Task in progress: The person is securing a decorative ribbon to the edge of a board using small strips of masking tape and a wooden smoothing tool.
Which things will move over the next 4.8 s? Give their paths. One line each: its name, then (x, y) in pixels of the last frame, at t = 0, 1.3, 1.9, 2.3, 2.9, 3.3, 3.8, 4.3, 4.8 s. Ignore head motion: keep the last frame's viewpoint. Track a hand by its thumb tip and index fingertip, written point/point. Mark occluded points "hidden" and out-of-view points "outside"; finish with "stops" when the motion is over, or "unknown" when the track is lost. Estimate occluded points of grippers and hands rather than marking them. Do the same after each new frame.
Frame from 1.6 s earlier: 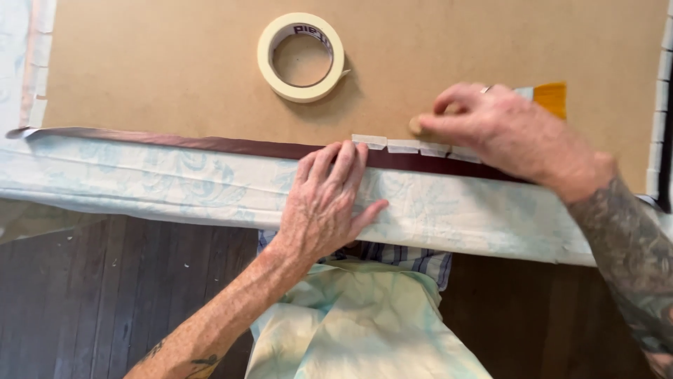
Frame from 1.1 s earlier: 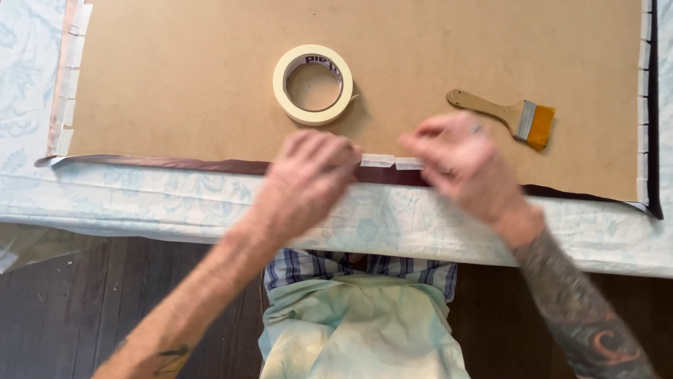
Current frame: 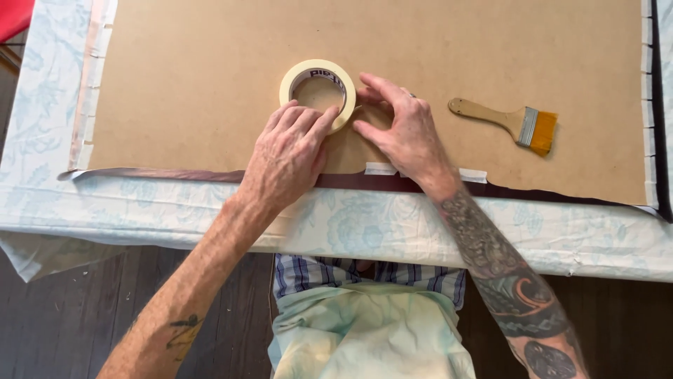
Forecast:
roll of masking tape: (318, 96) hidden (302, 93) stops
small strip of masking tape: hidden hidden (369, 164) (348, 175) stops
left hand: (323, 143)/(334, 109) (355, 96)/(357, 100) (343, 141)/(350, 124) (344, 182)/(346, 166) (338, 167)/(335, 171) (330, 166)/(329, 172) (332, 170)/(327, 174) (320, 169)/(328, 172) (333, 172)/(332, 171)
right hand: (354, 126)/(359, 77) (360, 128)/(371, 121) (363, 178)/(359, 152) (348, 181)/(346, 143) (350, 169)/(357, 167) (345, 171)/(355, 171) (344, 173)/(353, 170) (361, 176)/(353, 173) (356, 179)/(351, 171)

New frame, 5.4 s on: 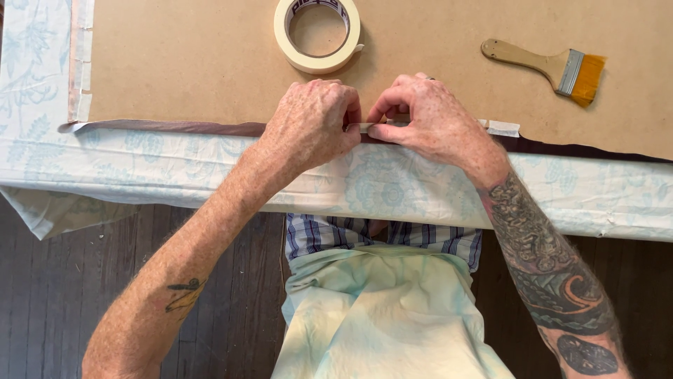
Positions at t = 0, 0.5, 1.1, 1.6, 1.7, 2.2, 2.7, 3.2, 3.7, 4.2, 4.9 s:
wooden-handled paintbrush: (547, 65) (547, 65) (547, 65) (547, 65) (547, 65) (547, 65) (547, 65) (547, 65) (547, 65) (547, 65) (424, 96)
small strip of masking tape: (364, 127) (363, 127) (361, 124) (359, 120) (359, 120) (360, 119) (361, 120) (362, 124) (359, 127) (362, 114) (358, 119)
left hand: (347, 124)/(348, 125) (354, 127)/(351, 128) (349, 121)/(338, 128) (343, 117)/(327, 126) (345, 117)/(329, 126) (348, 118)/(334, 121) (350, 121)/(338, 115) (352, 127)/(348, 104) (352, 136)/(328, 103) (348, 115)/(324, 118) (377, 172)/(345, 122)
right hand: (370, 132)/(374, 125) (367, 134)/(370, 123) (368, 127)/(390, 129) (367, 125)/(388, 128) (367, 126)/(389, 129) (370, 126)/(379, 131) (369, 128)/(382, 129) (367, 133)/(381, 123) (378, 130)/(390, 110) (458, 67)/(461, 34) (376, 120)/(358, 113)

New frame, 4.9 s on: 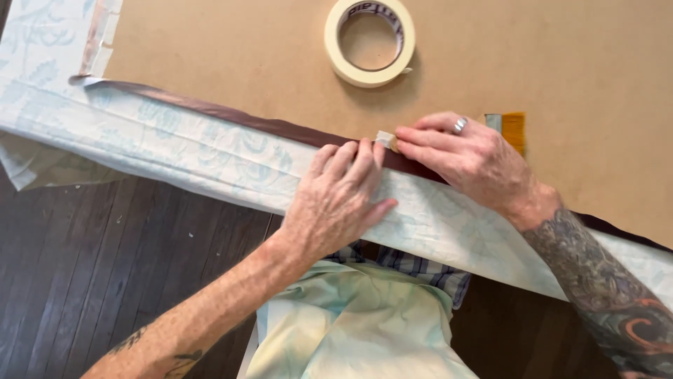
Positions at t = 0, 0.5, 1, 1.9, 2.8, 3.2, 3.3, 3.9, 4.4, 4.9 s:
roll of masking tape: (369, 41) (369, 41) (369, 41) (369, 41) (369, 41) (369, 41) (369, 41) (361, 37) (349, 49) (354, 25)
wooden-handled paintbrush: (468, 137) (478, 137) (480, 131) (468, 127) (475, 130) (574, 110) (565, 111) (561, 106) stops
small strip of masking tape: hidden hidden hidden hidden hidden hidden hidden (404, 77) (427, 84) (442, 75)
left hand: (396, 198)/(378, 141) (401, 208)/(376, 146) (403, 215)/(377, 148) (401, 217)/(376, 149) (399, 209)/(380, 151) (335, 150)/(341, 109) (323, 122)/(328, 78) (364, 87)/(393, 62) (396, 79)/(402, 74) (426, 42)/(416, 49)
right hand: (413, 149)/(396, 136) (426, 144)/(405, 137) (423, 147)/(403, 136) (405, 146)/(388, 132) (426, 148)/(410, 144) (511, 118)/(507, 101) (503, 107)/(502, 92) (414, 86)/(423, 62) (405, 81)/(413, 68) (423, 54)/(436, 47)

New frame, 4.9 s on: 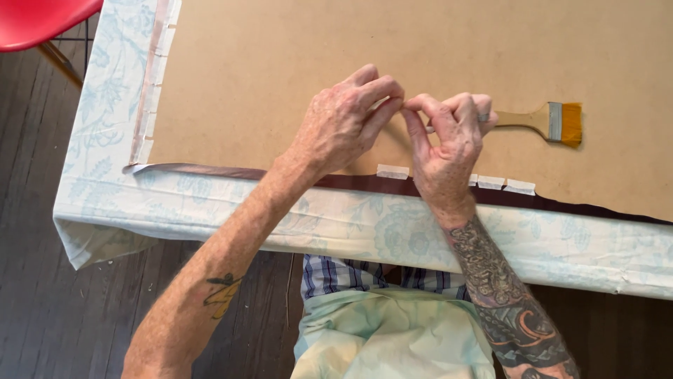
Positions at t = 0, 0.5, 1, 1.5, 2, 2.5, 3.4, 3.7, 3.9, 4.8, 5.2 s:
roll of masking tape: (341, 93) (341, 76) (339, 88) stops
small strip of masking tape: (419, 120) (396, 146) (383, 164) (371, 162) (359, 172) (354, 175) stops
dark maroon ribbon: (404, 186) (404, 186) (404, 186) (404, 186) (404, 186) (404, 186) (404, 186) (392, 189) stops
left hand: (400, 99)/(394, 104) (382, 82)/(377, 80) (368, 131)/(373, 107) (366, 164)/(366, 164) (348, 172)/(356, 153) (345, 172)/(340, 174) (337, 172)/(339, 174) (340, 173)/(337, 174) (327, 177)/(338, 177) (344, 178)/(342, 179) (344, 176)/(340, 176)
right hand: (400, 107)/(409, 100) (392, 158)/(394, 144) (381, 179)/(378, 139) (373, 165)/(378, 162) (365, 179)/(367, 158) (359, 174)/(368, 175) (359, 176)/(368, 176) (361, 179)/(367, 174) (383, 179)/(367, 177) (365, 184)/(367, 175) (362, 187)/(362, 174)

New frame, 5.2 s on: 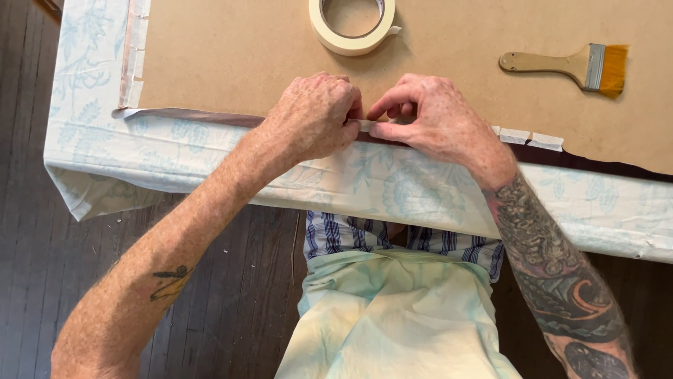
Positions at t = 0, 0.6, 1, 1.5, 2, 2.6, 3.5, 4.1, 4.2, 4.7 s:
wooden-handled paintbrush: (568, 65) (568, 65) (568, 65) (568, 65) (568, 65) (568, 65) (568, 65) (516, 96) (466, 120) (458, 108)
left hand: (354, 125)/(350, 125) (352, 120)/(348, 124) (353, 125)/(351, 126) (351, 123)/(344, 125) (342, 118)/(325, 123) (348, 124)/(338, 113) (341, 121)/(315, 114) (396, 180)/(379, 139) (399, 183)/(378, 137) (409, 190)/(379, 135)
right hand: (374, 135)/(375, 121) (368, 127)/(371, 125) (372, 130)/(383, 125) (373, 130)/(383, 125) (370, 126)/(388, 125) (367, 125)/(395, 128) (381, 115)/(390, 108) (496, 112)/(472, 87) (453, 126)/(420, 122) (436, 120)/(408, 114)

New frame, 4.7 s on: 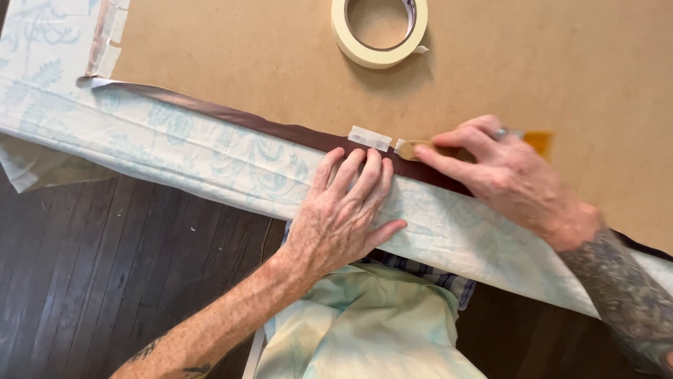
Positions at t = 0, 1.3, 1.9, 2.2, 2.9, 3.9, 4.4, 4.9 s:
wooden-handled paintbrush: (475, 151) (442, 140) (442, 135) (442, 136) (455, 137) (586, 111) (556, 102) (556, 102)
large brown board: (429, 74) (429, 74) (429, 74) (429, 74) (429, 74) (457, 49) (444, 41) (435, 35)
dark maroon ribbon: (408, 167) (408, 167) (408, 167) (408, 167) (408, 167) (408, 167) (390, 154) (374, 157)
left hand: (405, 222)/(384, 160) (414, 238)/(390, 161) (415, 242)/(391, 161) (413, 241)/(390, 161) (413, 241)/(389, 159) (161, 68)/(134, 41) (36, 12)/(36, 14) (183, 18)/outside
right hand: (448, 156)/(420, 144) (421, 158)/(392, 135) (415, 151)/(387, 136) (415, 147)/(385, 138) (425, 151)/(388, 135) (543, 109)/(541, 79) unknown

